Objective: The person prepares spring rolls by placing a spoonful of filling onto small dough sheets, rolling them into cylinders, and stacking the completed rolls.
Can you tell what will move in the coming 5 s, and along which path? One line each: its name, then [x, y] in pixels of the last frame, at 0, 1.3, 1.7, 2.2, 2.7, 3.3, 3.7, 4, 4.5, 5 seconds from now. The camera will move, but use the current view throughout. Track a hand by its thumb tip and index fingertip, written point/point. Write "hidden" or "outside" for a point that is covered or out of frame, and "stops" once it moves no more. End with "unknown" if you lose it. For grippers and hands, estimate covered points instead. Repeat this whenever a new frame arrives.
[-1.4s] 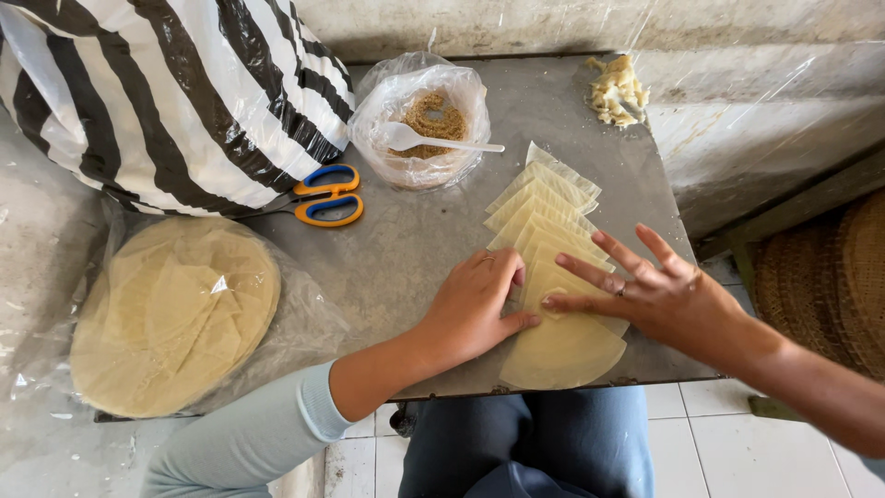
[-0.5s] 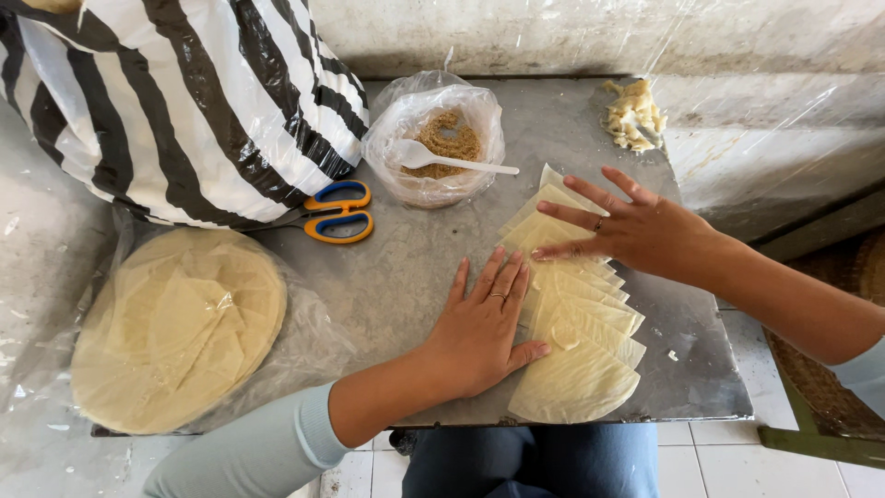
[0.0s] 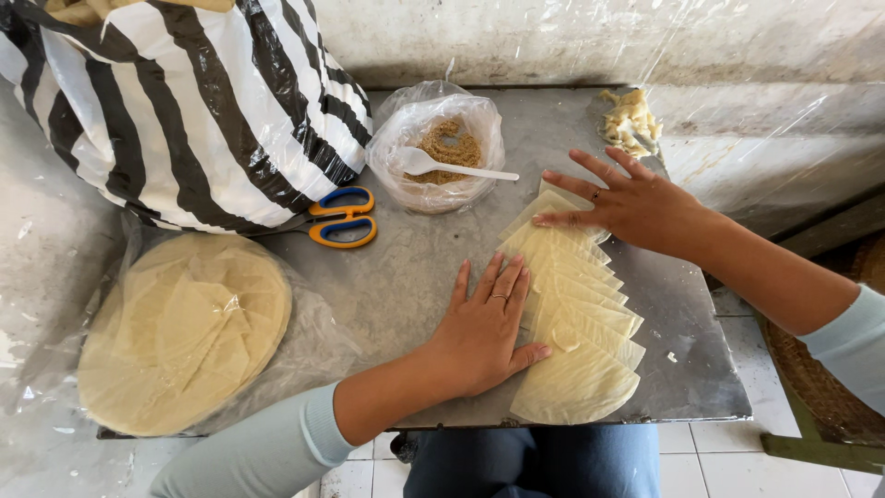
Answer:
right hand: [611, 212]/[536, 221] [695, 173]/[648, 152] [693, 202]/[641, 196] [634, 336]/[559, 333] [650, 280]/[589, 266] [616, 223]/[555, 232] [618, 206]/[550, 201] [611, 173]/[546, 170] [613, 193]/[578, 187] [591, 189]/[572, 182]

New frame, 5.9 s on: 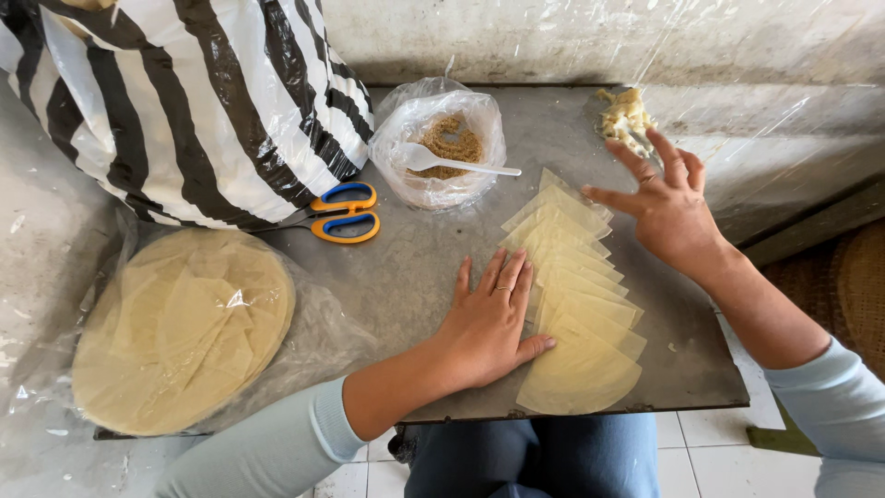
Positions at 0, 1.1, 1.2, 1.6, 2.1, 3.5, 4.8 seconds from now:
white plastic spoon: [451, 163] [451, 163] [451, 163] [451, 163] [451, 163] [489, 144] [503, 128]
clear plastic bag of filling: [438, 145] [438, 145] [438, 145] [438, 145] [438, 145] [442, 142] [445, 129]
left hand: [551, 344]/[523, 263] [554, 343]/[525, 263] [553, 343]/[524, 263] [553, 342]/[524, 261] [553, 342]/[524, 262] [393, 110]/[396, 99] [401, 71]/[392, 51]
right hand: [646, 201]/[589, 189] [649, 162]/[609, 140] [650, 165]/[607, 145] [630, 204]/[575, 195] [630, 208]/[583, 190] [509, 146]/[510, 139] [520, 151]/[514, 139]

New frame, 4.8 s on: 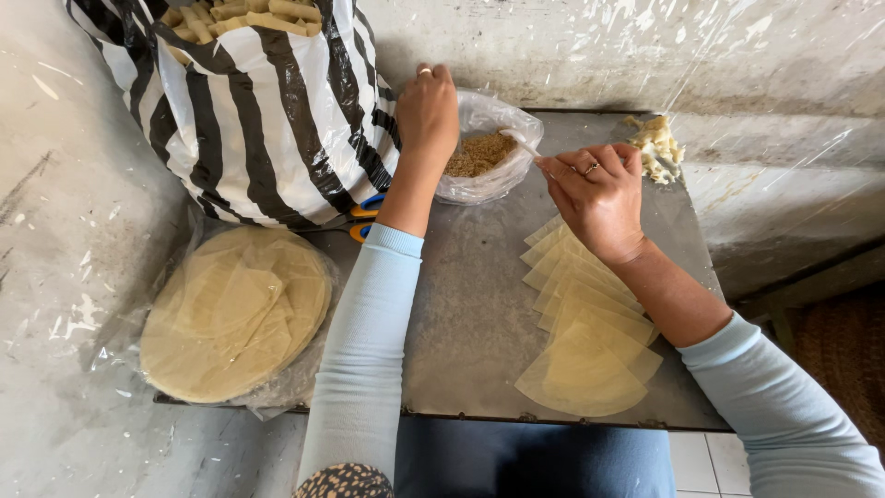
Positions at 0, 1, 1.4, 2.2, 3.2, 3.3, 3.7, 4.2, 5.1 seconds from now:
white plastic spoon: [532, 152] [524, 155] [534, 151] [643, 350] [645, 365] [647, 362] [657, 348] [664, 350] [681, 339]
clear plastic bag of filling: [481, 149] [486, 149] [506, 167] stops
wedge-shaped dough sheet: [582, 376] [582, 376] [582, 376] [582, 376] [597, 375] [596, 374] [541, 365] [454, 345] [442, 348]
left hand: [443, 96]/[436, 78] [478, 82]/[474, 58] [553, 14]/outside [546, 376]/[521, 364] [549, 370]/[533, 348] [546, 370]/[533, 349] [485, 355]/[476, 341] [398, 341]/[387, 334] [560, 376]/[531, 367]
right hand: [549, 173]/[544, 162] [549, 166]/[546, 153] [579, 149]/[566, 145] [725, 353]/[709, 340] [719, 374]/[709, 374] [724, 372]/[712, 369] [740, 367]/[729, 363] [739, 369]/[733, 376] [757, 364]/[752, 363]

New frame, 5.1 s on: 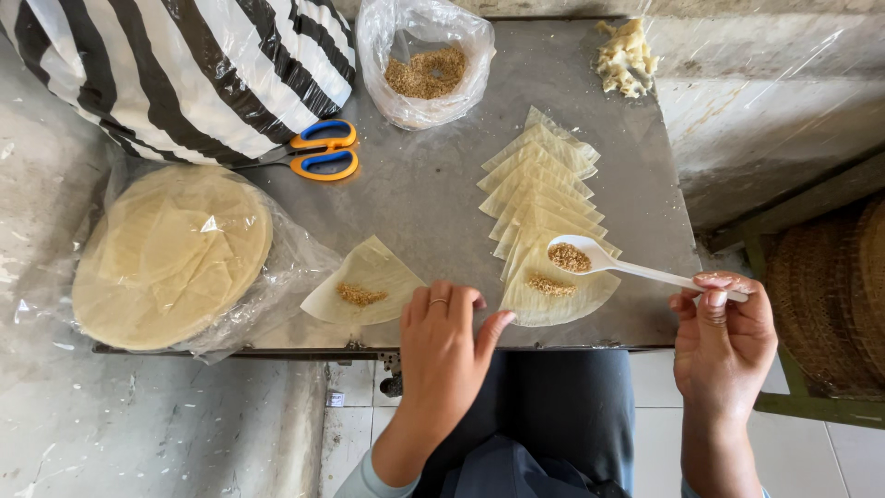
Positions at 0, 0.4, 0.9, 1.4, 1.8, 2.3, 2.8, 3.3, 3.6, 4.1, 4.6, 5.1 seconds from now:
white plastic spoon: [636, 270] [638, 267] [637, 265] [629, 270] [623, 274] [618, 274] [622, 274] [630, 267] [633, 267] [637, 265] [637, 261] [630, 264]
wedge-shaped dough sheet: [556, 290] [558, 290] [555, 290] [442, 317] [421, 314] stops
wedge-shaped dough sheet: hidden hidden hidden [546, 277] [546, 277] [546, 277] [548, 265] [548, 268] [548, 268] [555, 277] [560, 298] [569, 314]
left hand: [509, 313]/[479, 305] [513, 309]/[493, 310] [510, 309]/[492, 305] [391, 318]/[372, 319] [368, 317]/[351, 315] [497, 347]/[478, 319] [567, 360]/[542, 306] [565, 356]/[540, 309] [568, 361]/[545, 304] [579, 371]/[559, 329] [546, 355]/[557, 325] [548, 359]/[555, 340]
right hand: [714, 292]/[709, 292] [716, 293]/[710, 290] [713, 292]/[708, 290] [705, 296]/[697, 292] [689, 296]/[684, 299] [684, 295]/[681, 303] [687, 294]/[682, 298] [700, 294]/[693, 291] [705, 295]/[697, 291] [707, 295]/[701, 290] [703, 294]/[695, 290] [682, 294]/[683, 289]

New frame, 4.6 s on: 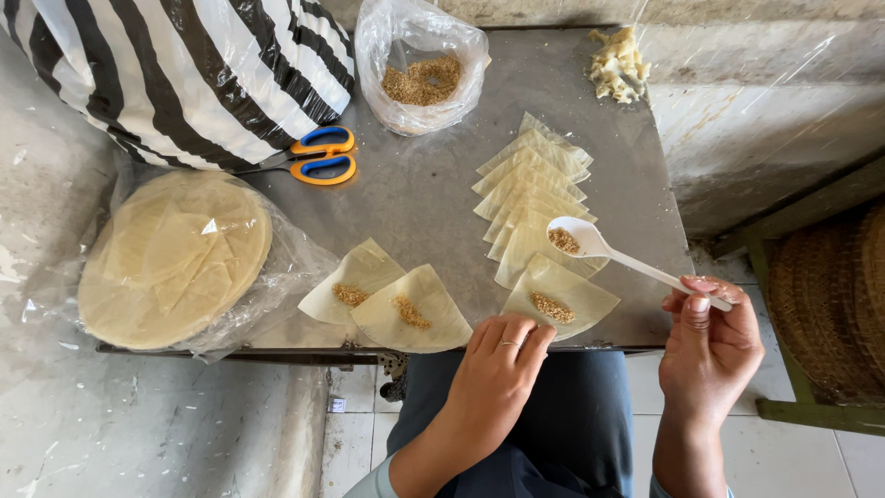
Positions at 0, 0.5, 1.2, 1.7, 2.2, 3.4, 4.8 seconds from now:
white plastic spoon: [631, 263] [624, 266] [605, 266] [693, 282] [700, 293] [678, 271] [653, 267]
wedge-shaped dough sheet: [556, 300] [563, 315] [569, 316] [614, 312] [627, 313] [619, 320] [619, 320]
left hand: [540, 356]/[550, 325] [542, 359]/[548, 340] [552, 358]/[553, 348] [594, 352]/[595, 349] [618, 355]/[619, 342] [504, 261]/[473, 258] [485, 273]/[465, 267]
right hand: [696, 295]/[688, 291] [675, 295]/[676, 290] [661, 306]/[661, 312] [748, 336]/[745, 343] [756, 346]/[752, 348] [733, 320]/[726, 317] [698, 304]/[699, 294]

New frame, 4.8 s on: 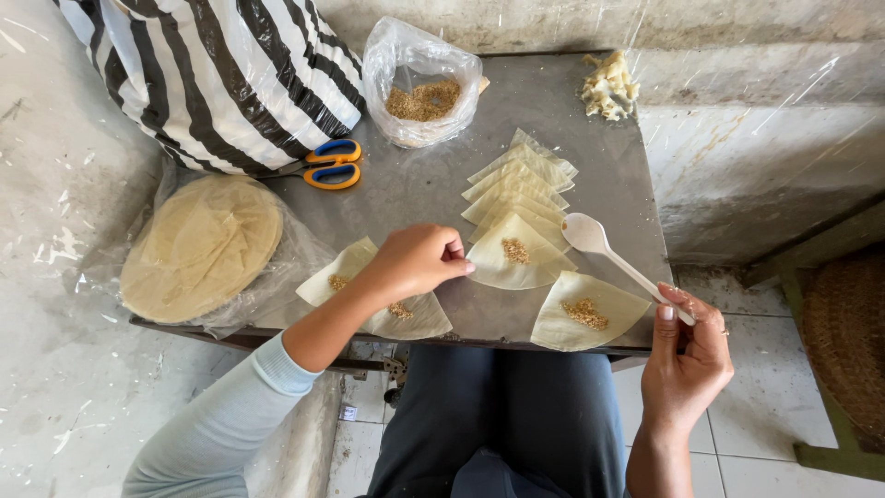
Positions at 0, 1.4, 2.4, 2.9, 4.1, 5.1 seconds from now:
white plastic spoon: [625, 267] [649, 258] [468, 80] [467, 88] [477, 101] [594, 185]
wedge-shaped dough sheet: [516, 255] [401, 211] stops
left hand: [470, 269]/[454, 264] [399, 239]/[378, 223] [508, 299]/[494, 278] [510, 301]/[494, 284] [513, 302]/[496, 282] [517, 296]/[498, 282]
right hand: [667, 304]/[669, 294] [708, 286]/[702, 281] [501, 71]/[496, 67] [508, 78]/[501, 82] [527, 97]/[515, 100] [666, 178]/[643, 174]

